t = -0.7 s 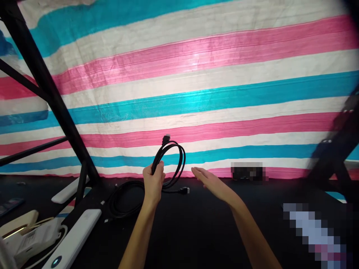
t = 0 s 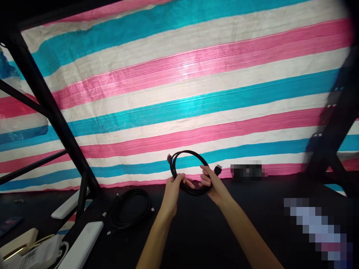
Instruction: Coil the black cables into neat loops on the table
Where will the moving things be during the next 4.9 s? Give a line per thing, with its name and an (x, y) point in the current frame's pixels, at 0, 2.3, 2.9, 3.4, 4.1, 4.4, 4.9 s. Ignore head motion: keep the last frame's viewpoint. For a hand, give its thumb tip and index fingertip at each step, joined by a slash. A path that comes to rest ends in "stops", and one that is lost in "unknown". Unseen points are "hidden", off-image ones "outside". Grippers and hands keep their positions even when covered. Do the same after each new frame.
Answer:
black cable: (190, 172) (192, 195) stops
black cable: (131, 207) hidden (103, 180) (157, 178) (194, 163) (219, 177) (199, 156)
right hand: (199, 164)/(206, 175) (203, 177)/(204, 185) (196, 178)/(197, 185) (169, 220)/(163, 200) (241, 160)/(228, 161) (353, 151)/(333, 154) unknown

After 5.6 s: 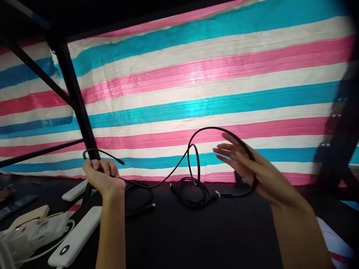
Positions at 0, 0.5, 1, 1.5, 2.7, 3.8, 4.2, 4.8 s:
black cable: (185, 158) (172, 163) (177, 159) (194, 192) (192, 187) (190, 157) (182, 170) (192, 176)
left hand: (92, 159)/(95, 171) (119, 144)/(128, 168) (107, 147)/(118, 162) (183, 158)/(196, 173) (189, 172)/(183, 157) (178, 164)/(171, 183) (164, 154)/(153, 171) (174, 155)/(165, 172)
right hand: (236, 150)/(226, 136) (195, 155)/(190, 147) (203, 151)/(197, 152) (183, 187)/(188, 155) (193, 166)/(185, 168) (206, 159)/(215, 183) (207, 152)/(208, 160) (222, 146)/(230, 166)

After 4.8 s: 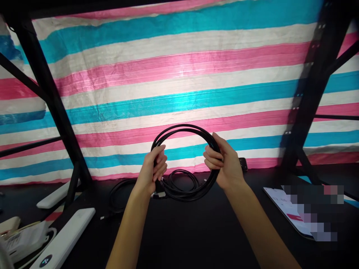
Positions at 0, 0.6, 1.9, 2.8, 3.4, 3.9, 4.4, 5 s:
black cable: (185, 162) (191, 180) (167, 185) (169, 187) (151, 181) (171, 166) (203, 137) (195, 149)
left hand: (167, 145)/(158, 162) (184, 154)/(181, 149) (170, 153)/(171, 166) (152, 161)/(160, 191) (117, 145)/(129, 162) (132, 139)/(142, 155) (179, 152)/(176, 159) (170, 145)/(173, 145)
right hand: (212, 132)/(219, 150) (192, 149)/(187, 143) (170, 168)/(162, 156) (168, 188)/(153, 164) (160, 178)/(153, 181) (185, 148)/(200, 174) (222, 134)/(235, 153) (210, 135)/(212, 151)

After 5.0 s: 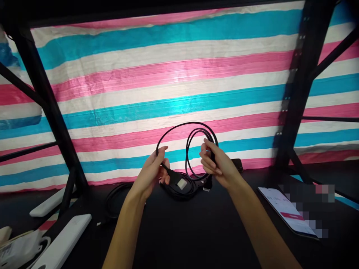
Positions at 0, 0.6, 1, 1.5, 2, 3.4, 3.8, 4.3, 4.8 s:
black cable: (190, 152) (192, 146) (196, 153) (190, 164) (184, 168) (182, 169) (183, 177) (188, 178) (190, 153)
left hand: (166, 148)/(169, 148) (180, 153)/(185, 157) (188, 157)/(188, 179) (173, 152)/(174, 156) (164, 149)/(153, 163) (163, 144)/(160, 168) (163, 144)/(164, 165) (172, 149)/(169, 163) (167, 148)/(165, 163)
right hand: (203, 138)/(206, 153) (194, 144)/(182, 158) (197, 146)/(201, 168) (204, 153)/(234, 176) (208, 141)/(220, 156) (192, 147)/(189, 138) (188, 153)/(182, 145) (190, 150)/(184, 149) (214, 136)/(208, 141)

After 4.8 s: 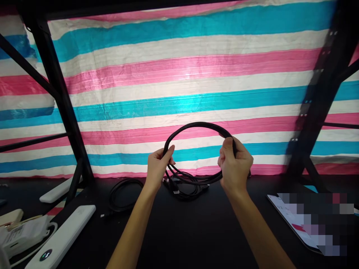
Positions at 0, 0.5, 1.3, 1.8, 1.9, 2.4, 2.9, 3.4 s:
black cable: (199, 153) (203, 150) (185, 154) (191, 169) (192, 170) (191, 181) (190, 171) (194, 159)
left hand: (175, 147)/(172, 162) (177, 149)/(171, 155) (168, 147)/(159, 166) (174, 152)/(165, 170) (169, 149)/(168, 166) (170, 146)/(173, 165) (173, 149)/(158, 162) (170, 150)/(162, 168)
right hand: (227, 137)/(219, 142) (237, 148)/(232, 143) (199, 146)/(206, 133) (207, 141)/(199, 137) (204, 143)/(197, 139) (196, 149)/(190, 149) (195, 147)/(192, 152) (205, 147)/(217, 164)

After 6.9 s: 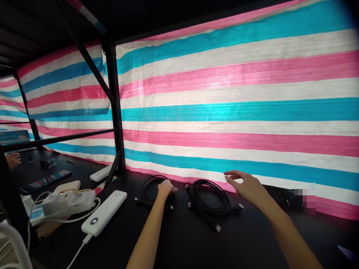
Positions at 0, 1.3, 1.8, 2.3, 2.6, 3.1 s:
black cable: (155, 191) (163, 179) (220, 177) (229, 183) (227, 188) (229, 177)
left hand: (175, 185)/(173, 184) (179, 167)/(177, 173) (199, 148)/(200, 158) (230, 164)/(229, 169) (224, 164)/(229, 169) (196, 152)/(204, 149)
right hand: (226, 176)/(224, 176) (246, 173)/(242, 179) (226, 173)/(222, 184) (219, 186)/(212, 173) (224, 175)/(214, 165) (234, 161)/(230, 161)

